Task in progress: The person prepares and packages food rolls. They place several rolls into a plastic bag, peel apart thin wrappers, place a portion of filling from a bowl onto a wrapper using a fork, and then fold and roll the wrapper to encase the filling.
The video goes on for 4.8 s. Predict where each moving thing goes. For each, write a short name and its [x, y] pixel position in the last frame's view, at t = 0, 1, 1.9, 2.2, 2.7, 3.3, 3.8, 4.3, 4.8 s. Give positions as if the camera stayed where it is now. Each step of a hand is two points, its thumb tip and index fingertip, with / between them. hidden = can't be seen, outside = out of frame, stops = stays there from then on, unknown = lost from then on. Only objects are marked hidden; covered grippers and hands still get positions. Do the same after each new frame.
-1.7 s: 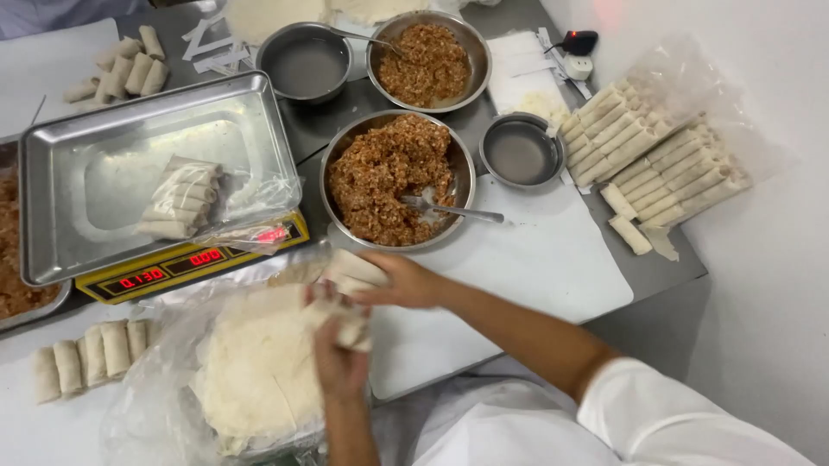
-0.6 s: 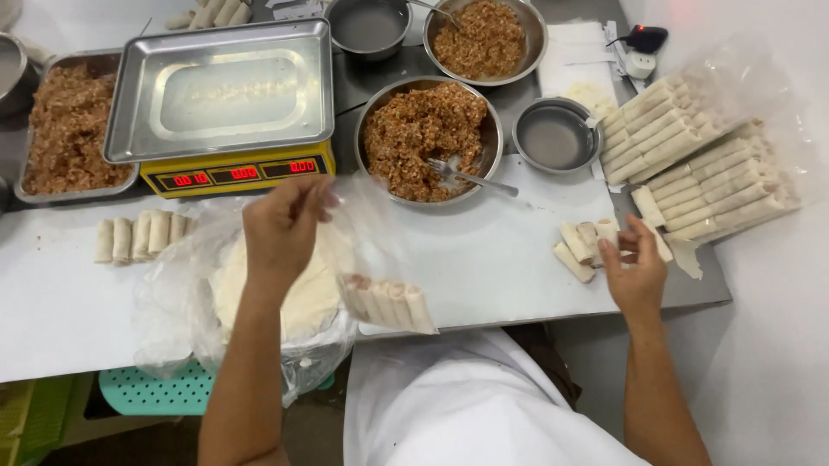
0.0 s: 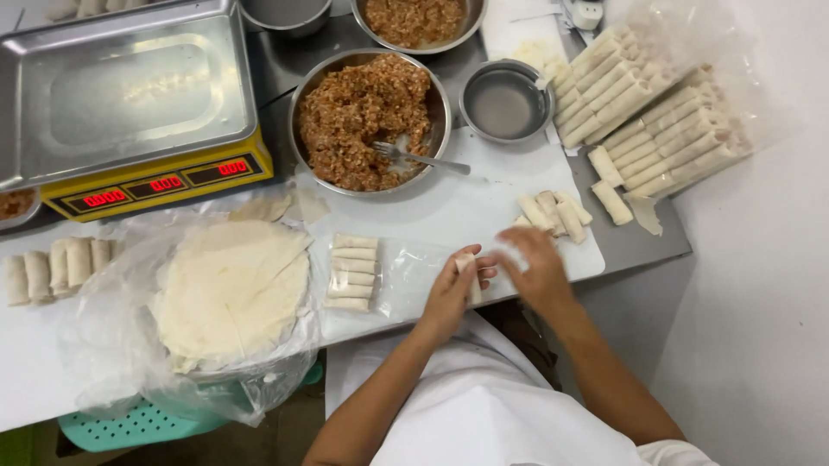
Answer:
short spring roll: [468, 276] [476, 259] [454, 275] [460, 273] [461, 272] [455, 272] [448, 272] [450, 276] [448, 285]
short spring roll: hidden [494, 253] [466, 266] [474, 264] [474, 265] [469, 265] [462, 267] [465, 267] [466, 286]
short spring roll: [534, 214] [534, 214] [521, 217] [501, 249] [484, 259] [481, 258] [474, 260] [477, 259] [481, 291]
left hand: [471, 263]/[478, 247] [478, 246]/[475, 224] [472, 248]/[474, 250] [496, 256]/[492, 238] [490, 252]/[489, 246] [488, 258]/[483, 232] [482, 257]/[483, 234] [493, 279]/[483, 248] [494, 309]/[496, 284]
right hand: [494, 254]/[498, 236] [497, 242]/[499, 232] [516, 229]/[530, 198] [503, 257]/[507, 228] [492, 267]/[485, 239] [490, 256]/[492, 248] [480, 270]/[477, 245] [484, 268]/[478, 248] [492, 282]/[486, 281]

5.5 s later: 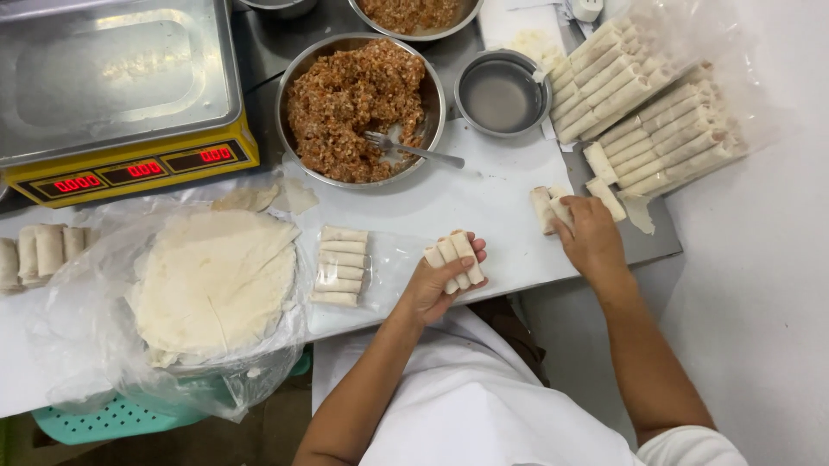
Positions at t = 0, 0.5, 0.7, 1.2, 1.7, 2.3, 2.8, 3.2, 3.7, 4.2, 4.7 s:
short spring roll: [440, 268] [455, 266] [457, 268] [458, 271] [460, 274] [453, 268] [453, 267] [454, 270] [502, 278] [453, 322] [431, 311]
short spring roll: [455, 263] [468, 261] [471, 263] [472, 266] [473, 266] [464, 258] [466, 259] [468, 264] [512, 267] [461, 311] [438, 299]
short spring roll: [468, 256] [482, 255] [484, 258] [485, 261] [485, 258] [477, 251] [480, 252] [482, 257] [521, 257] [465, 298] [442, 287]
short spring roll: [563, 214] [563, 213] [541, 236] [499, 257] [501, 254] [524, 228] hidden hidden hidden [534, 242] [534, 242]
short spring roll: [544, 210] [544, 210] [544, 210] [544, 210] [544, 210] [544, 210] [526, 228] [495, 252] [529, 251] [464, 286] [451, 278]
left hand: [477, 260]/[474, 235] [493, 258]/[490, 234] [495, 260]/[492, 237] [497, 263]/[488, 251] [494, 263]/[489, 250] [485, 251]/[478, 234] [490, 252]/[484, 232] [493, 259]/[483, 245] [467, 278]/[445, 244] [437, 279]/[436, 279] [454, 283]/[445, 259]
right hand: [555, 222]/[563, 203] [563, 223]/[569, 201] [539, 246]/[547, 221] [506, 259]/[505, 238] [487, 280]/[501, 237] [526, 231]/[529, 222] [537, 230]/[536, 209] [503, 257]/[498, 233] [509, 284]/[530, 230] [457, 334]/[461, 269] [446, 314]/[445, 263]

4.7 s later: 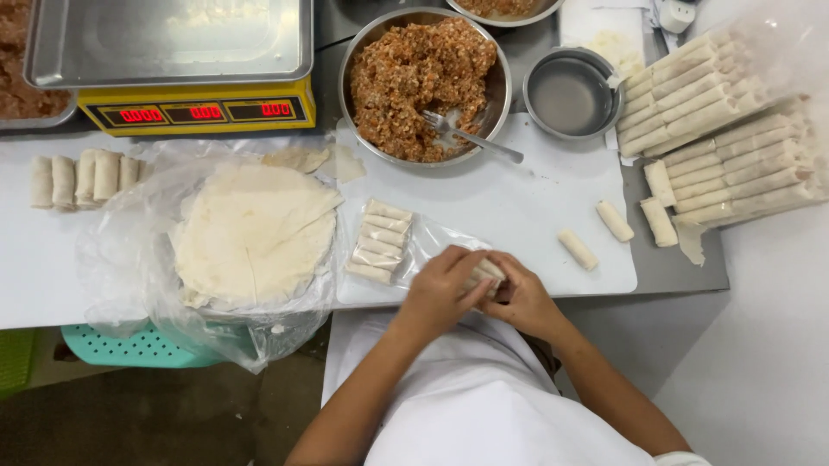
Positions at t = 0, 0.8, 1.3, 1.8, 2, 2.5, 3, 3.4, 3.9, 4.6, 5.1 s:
short spring roll: [458, 301] [427, 277] [412, 291] [410, 291] [411, 293] hidden hidden hidden hidden [413, 290] [413, 290]
short spring roll: [468, 289] [435, 264] [423, 279] [422, 279] [423, 281] hidden hidden hidden hidden [418, 277] [418, 277]
short spring roll: [473, 278] [440, 254] [426, 267] [425, 268] [426, 269] hidden hidden hidden hidden [424, 265] [424, 265]
short spring roll: [578, 250] [578, 250] [578, 250] [578, 250] [578, 250] [578, 250] [578, 250] [578, 250] [578, 250] [583, 233] [542, 221]
short spring roll: [490, 271] [446, 245] [429, 255] [426, 256] [427, 259] hidden hidden hidden hidden [429, 253] [429, 253]
short spring roll: [614, 221] [614, 221] [614, 221] [614, 221] [614, 221] [614, 221] [614, 221] [614, 221] [614, 221] [624, 217] [561, 219]
left hand: [491, 277]/[487, 250] [406, 290]/[384, 234] [408, 299]/[384, 233] [410, 301]/[387, 233] [412, 304]/[388, 235] [432, 325]/[421, 240] [440, 334]/[449, 256] [441, 324]/[445, 252] [437, 326]/[449, 256] [589, 243]/[595, 226] [556, 209]/[559, 189]
right hand: [474, 306]/[481, 255] [445, 293]/[449, 233] [425, 309]/[426, 252] [421, 303]/[422, 245] [431, 306]/[430, 246] [434, 306]/[427, 245] [477, 302]/[461, 275] [469, 310]/[453, 291] [473, 318]/[459, 290] [622, 230]/[634, 215] [551, 235]/[571, 205]

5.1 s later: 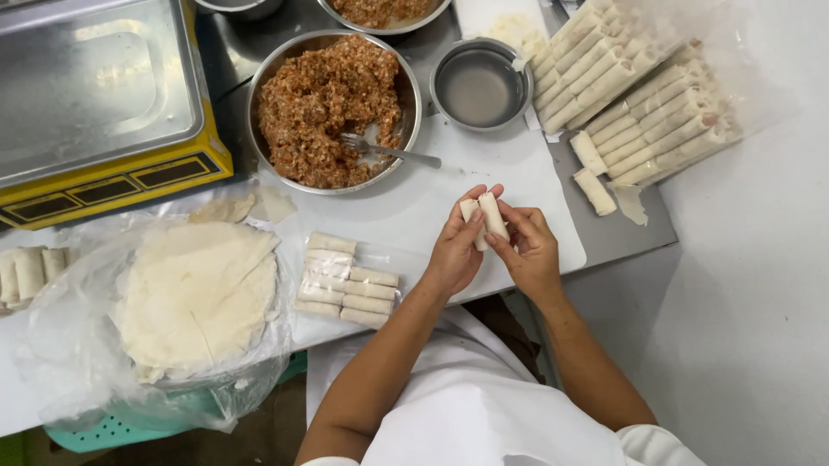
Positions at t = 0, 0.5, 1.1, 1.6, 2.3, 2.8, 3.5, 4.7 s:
short spring roll: [474, 224] [459, 235] [463, 316] [424, 283] hidden hidden hidden hidden
short spring roll: [494, 217] [475, 247] [464, 303] [430, 274] hidden hidden [390, 257] [374, 256]
left hand: [483, 210]/[485, 187] [477, 225]/[482, 202] [419, 294]/[427, 260] [400, 289]/[390, 242] [438, 272]/[432, 277] [437, 274]/[433, 276] [439, 276]/[437, 279] [392, 326]/[359, 264]
right hand: [489, 234]/[501, 201] [471, 270]/[474, 224] [467, 327]/[476, 279] [422, 286]/[439, 260] [431, 281]/[446, 258] [438, 285]/[465, 238] [441, 288]/[443, 238] [408, 271]/[415, 273]

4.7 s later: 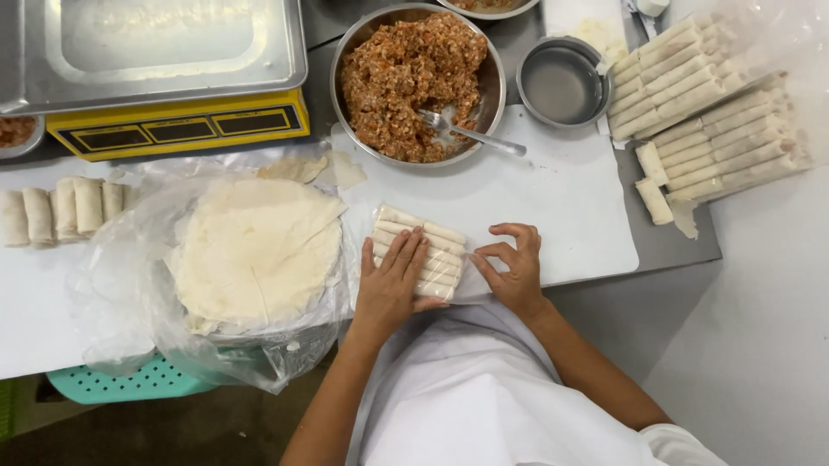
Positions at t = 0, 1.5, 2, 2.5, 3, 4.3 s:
clear plastic bag of spring rolls: [417, 255] [420, 256] [420, 256] [427, 253] [478, 280] [223, 74]
left hand: [450, 306]/[428, 241] [447, 314]/[437, 246] [449, 316]/[446, 248] [474, 301]/[488, 280] [461, 253]/[456, 200] [334, 238]/[354, 238]
right hand: [473, 254]/[479, 256] [476, 281]/[464, 261] [486, 288]/[469, 267] [520, 285]/[518, 247] [460, 221]/[456, 212] [539, 256]/[529, 245]

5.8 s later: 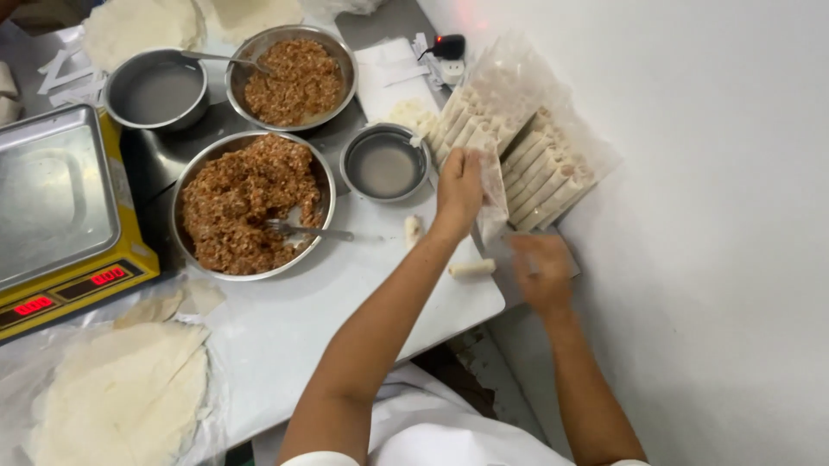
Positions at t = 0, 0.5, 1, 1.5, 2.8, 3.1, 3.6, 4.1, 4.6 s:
clear plastic bag of spring rolls: [487, 188] [520, 184] [525, 183] [560, 148] [311, 343] [308, 343] [309, 346] [307, 345] [391, 336]
left hand: [472, 154]/[481, 165] [515, 182]/[510, 174] [534, 234]/[488, 191] [486, 198]/[486, 181] [323, 381]/[295, 343] [326, 382]/[294, 343] [342, 386]/[304, 340] [365, 371]/[367, 346] [244, 369]/[251, 336]
right hand: [517, 250]/[511, 242] [560, 154]/[575, 147] [562, 128]/[578, 142] [587, 112]/[636, 136] [353, 343]/[360, 332] [353, 341]/[352, 334] [359, 362]/[348, 356] [401, 343]/[404, 339] [389, 293]/[394, 292]

